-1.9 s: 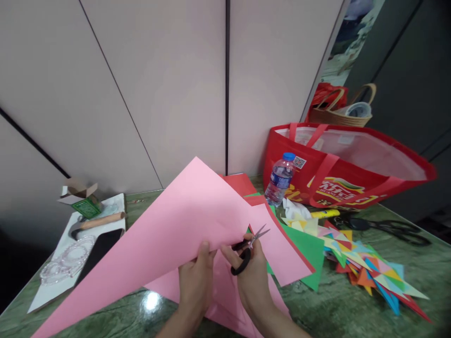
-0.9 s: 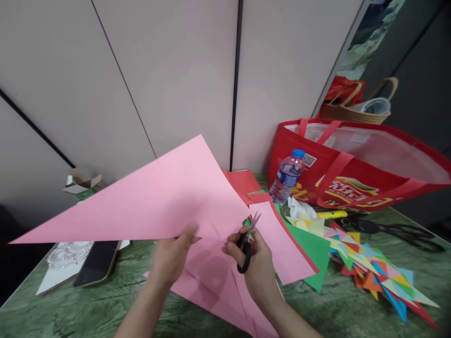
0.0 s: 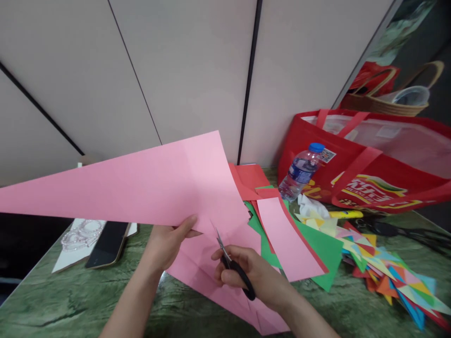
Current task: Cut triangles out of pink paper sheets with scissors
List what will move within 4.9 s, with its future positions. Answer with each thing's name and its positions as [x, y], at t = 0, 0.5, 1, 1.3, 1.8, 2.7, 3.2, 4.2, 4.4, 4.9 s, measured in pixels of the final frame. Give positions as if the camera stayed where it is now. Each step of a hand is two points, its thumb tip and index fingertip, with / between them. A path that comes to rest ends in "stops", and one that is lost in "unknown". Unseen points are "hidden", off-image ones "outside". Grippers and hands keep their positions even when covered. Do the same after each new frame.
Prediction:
pink triangular paper sheet: [166, 185] [168, 185] [190, 199] [214, 211] [211, 210] [212, 208] [211, 208] [211, 207] stops
left hand: [199, 215]/[194, 203] [203, 220]/[200, 209] [215, 230]/[214, 234] [219, 231]/[219, 239] [221, 234]/[219, 236] [221, 234]/[220, 239] [220, 235]/[221, 239] [220, 236]/[220, 237] [220, 234]/[219, 237] [214, 225]/[213, 228]

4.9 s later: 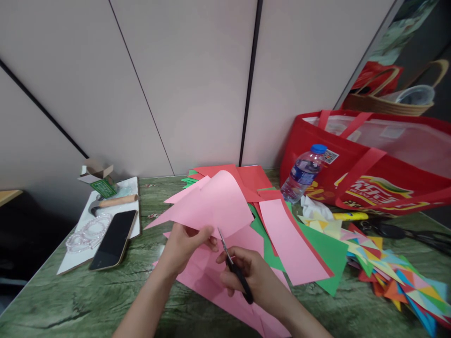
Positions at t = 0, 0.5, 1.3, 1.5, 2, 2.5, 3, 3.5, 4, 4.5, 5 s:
black-handled scissors: [233, 265] [234, 265] [235, 265] [235, 264] [237, 266] [235, 275] [233, 279] [235, 270] [237, 269] [238, 270] [240, 273]
pink triangular paper sheet: [211, 207] [214, 207] [214, 208] [214, 208] [213, 202] [184, 190] [201, 198] [204, 204] stops
left hand: [217, 227]/[215, 231] [224, 235]/[220, 227] [222, 236]/[220, 233] [222, 235]/[220, 231] [217, 227]/[215, 222] [194, 218]/[189, 212] [203, 230]/[202, 217] [217, 240]/[214, 235] [220, 246]/[220, 245] [222, 245]/[221, 247] [222, 245]/[222, 249]
right hand: [217, 276]/[218, 266] [217, 284]/[221, 267] [217, 274]/[223, 268] [217, 275]/[223, 268] [219, 271]/[224, 268] [224, 295]/[224, 271] [225, 305]/[212, 245] [217, 290]/[219, 268] [215, 285]/[225, 268] [215, 278]/[225, 269] [214, 277]/[226, 271]

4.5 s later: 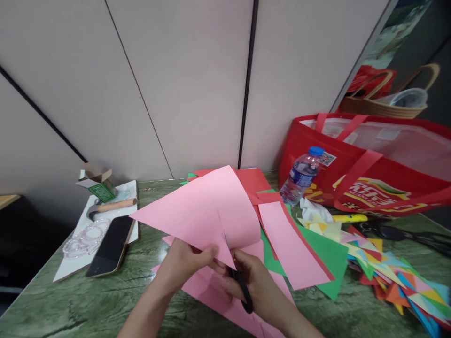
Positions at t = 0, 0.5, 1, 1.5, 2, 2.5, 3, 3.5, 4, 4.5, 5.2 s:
pink triangular paper sheet: [202, 210] [201, 210] [193, 202] [192, 207] [194, 207] [195, 207] [194, 207] [181, 203] [189, 211] stops
left hand: [221, 249]/[220, 252] [222, 250]/[221, 254] [211, 233]/[208, 232] [215, 243]/[212, 239] [216, 244]/[215, 243] [216, 246]/[214, 242] [215, 242]/[213, 234] [203, 233]/[201, 234] [208, 241]/[203, 238] stops
right hand: [214, 285]/[225, 274] [214, 283]/[226, 277] [214, 280]/[222, 274] [216, 285]/[217, 256] [214, 289]/[218, 264] [211, 285]/[219, 270] [213, 282]/[219, 270] [215, 279]/[218, 269] [219, 276]/[218, 259] [218, 277]/[218, 259] [220, 272]/[217, 259]

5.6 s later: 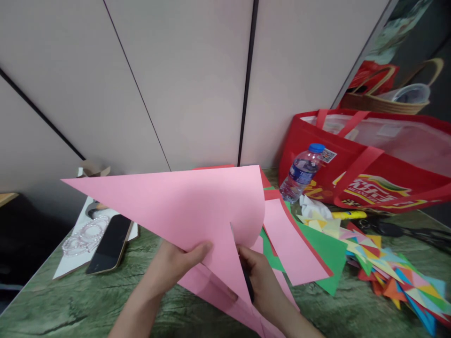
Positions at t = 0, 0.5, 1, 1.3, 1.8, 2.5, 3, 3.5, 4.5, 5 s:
black-handled scissors: [245, 272] [242, 274] [241, 246] [240, 245] [242, 248] [247, 264] [243, 271] [245, 262] [242, 243] [246, 258]
pink triangular paper sheet: [190, 208] [184, 207] [196, 218] [195, 218] [197, 216] [201, 220] [199, 220] [205, 227] stops
left hand: [208, 239]/[205, 230] [196, 226]/[195, 220] [208, 232]/[206, 239] [207, 232]/[205, 238] [207, 232]/[206, 235] [193, 225]/[194, 211] [190, 221]/[190, 213] [196, 227]/[194, 221] stops
right hand: [219, 269]/[217, 259] [218, 270]/[216, 261] [220, 271]/[220, 243] [220, 269]/[220, 246] [220, 268]/[221, 251] [222, 265]/[219, 250] [220, 268]/[218, 254] [223, 268]/[222, 248] [224, 268]/[224, 249] [230, 254]/[228, 254]

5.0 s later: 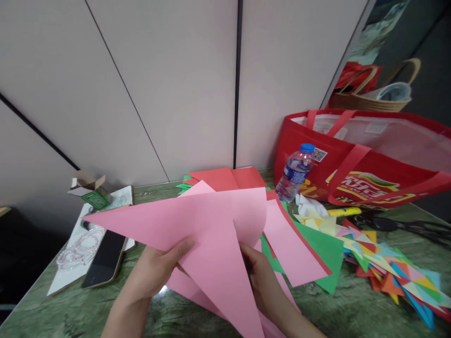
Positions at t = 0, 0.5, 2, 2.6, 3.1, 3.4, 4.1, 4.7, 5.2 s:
black-handled scissors: [244, 263] [244, 248] [250, 267] [242, 241] [246, 231] [245, 231] [245, 231] [247, 231] [249, 240]
pink triangular paper sheet: [203, 233] [205, 239] [206, 240] [207, 248] [210, 250] stops
left hand: [192, 235]/[192, 228] [199, 241]/[198, 235] [189, 244]/[192, 232] [187, 238]/[189, 244] [194, 241]/[194, 250] [191, 238]/[192, 245] [191, 237]/[192, 242] [194, 240]/[194, 250] [193, 239]/[193, 245]
right hand: [227, 259]/[225, 260] [224, 266]/[226, 249] [234, 269]/[233, 258] [230, 268]/[230, 253] [230, 264]/[233, 246] [232, 265]/[232, 245] [232, 265]/[231, 245] [230, 264]/[231, 248] [233, 264]/[231, 250]

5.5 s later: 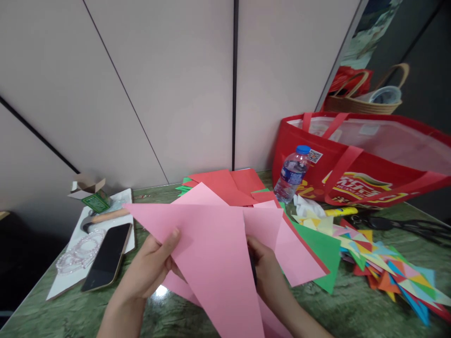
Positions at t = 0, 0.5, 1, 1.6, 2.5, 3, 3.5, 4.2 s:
black-handled scissors: [252, 261] [252, 248] [253, 252] [258, 242] [288, 232] [294, 232] [271, 240] [276, 228]
pink triangular paper sheet: [210, 247] [215, 252] [215, 252] [193, 225] [194, 205] stops
pink paper offcut strip: hidden hidden hidden [252, 271] [257, 257] [303, 275] [299, 268] [299, 268]
pink folded paper sheet: hidden hidden hidden [222, 271] [222, 271] [223, 269] [224, 259] [226, 247]
left hand: [187, 231]/[189, 232] [195, 239]/[195, 253] [194, 239]/[194, 254] [176, 214]/[175, 222] [191, 257]/[199, 226] [187, 278]/[203, 242] unknown
right hand: [235, 262]/[232, 249] [237, 256]/[234, 242] [239, 257]/[235, 246] [242, 235]/[246, 237] [270, 231]/[274, 221] [298, 235]/[283, 221] [259, 244]/[261, 237] [258, 228]/[265, 223]

